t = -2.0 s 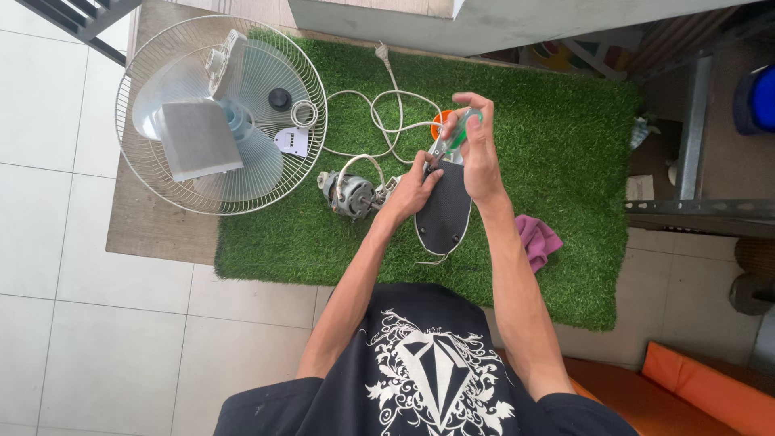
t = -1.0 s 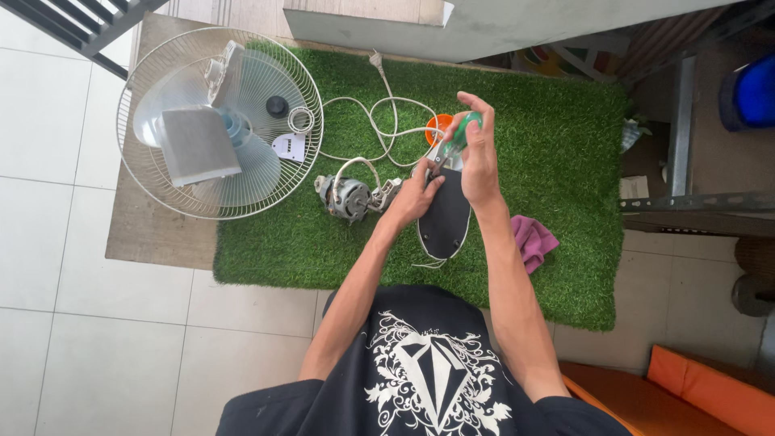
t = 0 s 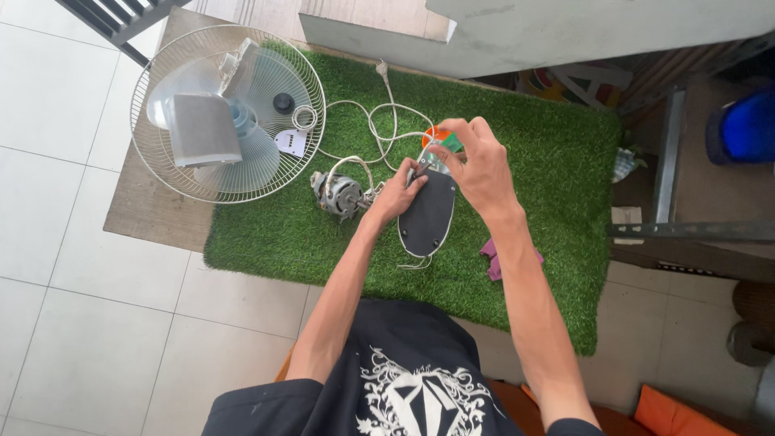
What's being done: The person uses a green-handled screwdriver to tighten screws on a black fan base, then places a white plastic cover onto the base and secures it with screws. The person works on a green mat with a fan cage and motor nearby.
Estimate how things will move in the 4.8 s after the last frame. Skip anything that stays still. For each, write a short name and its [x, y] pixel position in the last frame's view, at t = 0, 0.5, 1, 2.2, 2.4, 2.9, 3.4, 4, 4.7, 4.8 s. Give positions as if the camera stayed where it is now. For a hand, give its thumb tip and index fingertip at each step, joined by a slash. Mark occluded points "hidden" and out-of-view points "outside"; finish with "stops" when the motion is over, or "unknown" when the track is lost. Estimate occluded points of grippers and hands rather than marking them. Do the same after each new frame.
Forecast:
right hand: [430, 147]/[443, 126] [449, 148]/[464, 133] [443, 143]/[441, 119] [444, 150]/[454, 121] [450, 149]/[458, 130] [444, 151]/[467, 127] [441, 140]/[466, 129] [437, 149]/[460, 136] [438, 159]/[457, 143] [437, 157]/[463, 143]

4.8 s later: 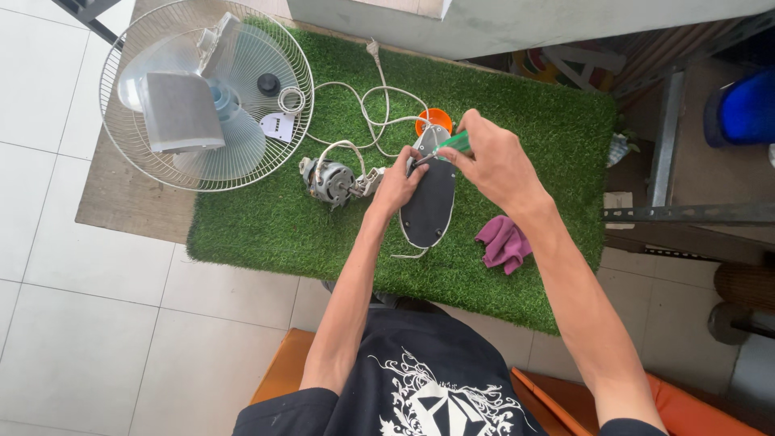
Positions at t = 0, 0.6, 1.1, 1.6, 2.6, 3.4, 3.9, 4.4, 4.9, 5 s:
green-handled screwdriver: [443, 147] [502, 141] [460, 170] [466, 148] [459, 184] [463, 175] [486, 182] stops
oval fan base with black plate: [429, 193] [417, 191] [409, 203] [410, 202] [413, 206] [412, 203] [412, 193] [412, 186] stops
left hand: [426, 166]/[418, 160] [404, 165]/[403, 160] [424, 175]/[396, 156] [427, 178]/[406, 162] [433, 188]/[400, 159] [434, 185]/[396, 162] [433, 172]/[395, 157] [432, 160]/[395, 149] stops
right hand: [441, 152]/[467, 137] [524, 128]/[529, 138] [432, 183]/[435, 186] [437, 179]/[437, 184] [433, 197]/[427, 202] [430, 195]/[428, 204] [468, 194]/[479, 198] [455, 162]/[456, 155] [448, 149]/[454, 148] [449, 147]/[454, 147]

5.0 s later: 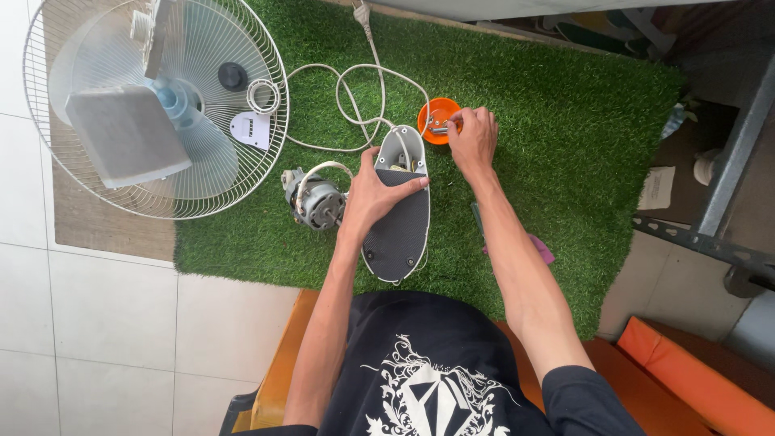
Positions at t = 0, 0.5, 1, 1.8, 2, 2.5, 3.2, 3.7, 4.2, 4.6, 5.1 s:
oval fan base with black plate: [396, 207] [397, 210] [402, 222] [402, 220] [403, 220] [404, 217] [415, 203] [411, 196] [407, 202] [411, 210] [405, 207]
small metal screw: hidden [448, 147] [437, 201] [430, 208] [429, 208] [428, 200] hidden hidden hidden hidden hidden
small black rubber foot: hidden hidden hidden hidden hidden hidden hidden [450, 121] [446, 187] [438, 180] [431, 172]
left hand: [424, 182]/[377, 146] [421, 187]/[377, 153] [422, 204]/[376, 169] [422, 206]/[377, 171] [423, 206]/[377, 169] [425, 201]/[379, 167] [432, 180]/[426, 157] [428, 168]/[426, 152] [425, 171]/[425, 161] [428, 180]/[436, 172] [425, 178]/[433, 168]
right hand: [449, 123]/[455, 121] [452, 149]/[456, 141] [446, 207]/[444, 199] [434, 215]/[435, 210] [430, 210]/[434, 208] [431, 204]/[436, 204] [454, 126]/[456, 121] [453, 123]/[456, 121] [450, 194]/[447, 184] [440, 187]/[443, 179] [436, 175]/[435, 168]

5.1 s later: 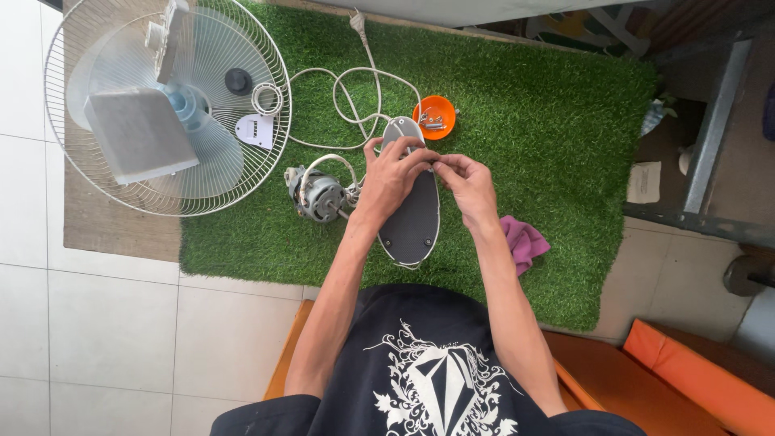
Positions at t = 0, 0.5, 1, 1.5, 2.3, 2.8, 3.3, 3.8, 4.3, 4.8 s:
oval fan base with black plate: [408, 195] [406, 193] [409, 187] [408, 188] [408, 191] [407, 191] [407, 196] [411, 204] [411, 211] [412, 210]
small metal screw: hidden [437, 165] [434, 159] [436, 152] [428, 147] [429, 149] [430, 150] [438, 205] [432, 215] [438, 198]
small black rubber foot: [432, 162] [428, 156] [425, 149] [423, 141] [426, 144] [425, 147] [428, 150] [431, 167] [434, 183] [437, 199]
left hand: [426, 167]/[434, 157] [425, 162]/[427, 150] [424, 148]/[421, 147] [421, 148]/[421, 135] [423, 152]/[423, 139] [422, 155]/[423, 141] [424, 164]/[423, 143] [428, 170]/[375, 138] [424, 202]/[388, 169] [426, 203]/[394, 169]
right hand: [437, 166]/[435, 161] [440, 165]/[440, 161] [433, 168]/[437, 164] [439, 157]/[440, 153] [429, 152]/[431, 148] [426, 148]/[429, 138] [435, 151]/[433, 145] [449, 210]/[440, 205] [441, 217]/[434, 214] [443, 204]/[442, 199]

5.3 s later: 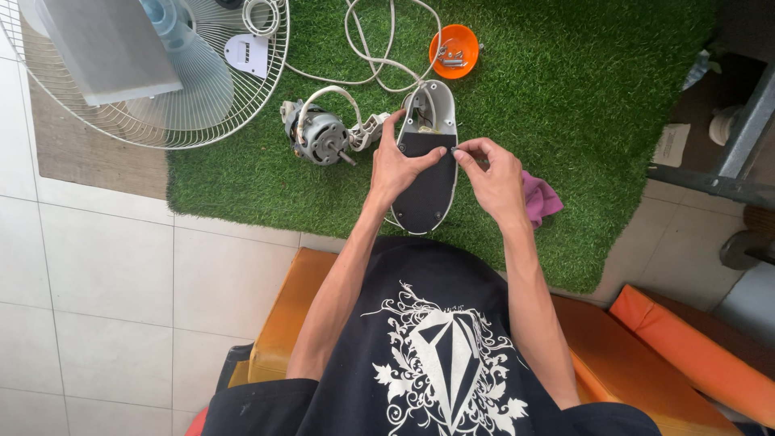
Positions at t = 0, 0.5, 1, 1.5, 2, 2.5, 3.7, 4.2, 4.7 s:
green-handled screwdriver: hidden hidden hidden hidden hidden [492, 159] [534, 120] stops
small metal screw: [453, 149] [453, 144] [457, 131] [459, 126] stops
left hand: [443, 153]/[403, 110] [442, 149]/[402, 109] [441, 143]/[405, 94] [451, 140]/[454, 125] [454, 138]/[450, 130] [456, 140]/[454, 131] [455, 135]/[451, 127] stops
right hand: [457, 153]/[462, 150] [455, 147]/[462, 140] [457, 137]/[462, 133] [459, 133]/[463, 132] [479, 132]/[478, 125] [489, 143]/[500, 133] [551, 111]/[586, 101] stops

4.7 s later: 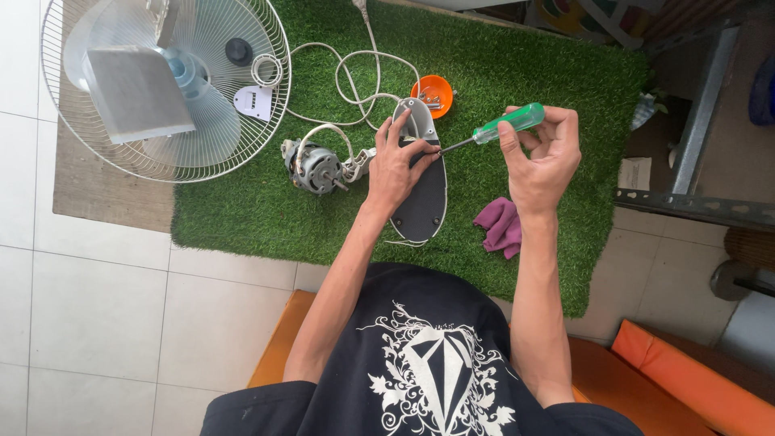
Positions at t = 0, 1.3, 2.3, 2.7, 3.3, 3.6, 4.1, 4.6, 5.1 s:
green-handled screwdriver: [492, 131] [486, 137] [486, 136] [491, 139] [485, 140] [485, 146] [484, 149] [491, 148] [493, 157]
right hand: [501, 124]/[529, 113] [484, 138]/[504, 114] [481, 120]/[510, 107] [481, 132]/[513, 116] [475, 124]/[514, 130] [484, 151]/[499, 120] [478, 137]/[497, 126] [495, 139]/[529, 138] [490, 156]/[529, 121]

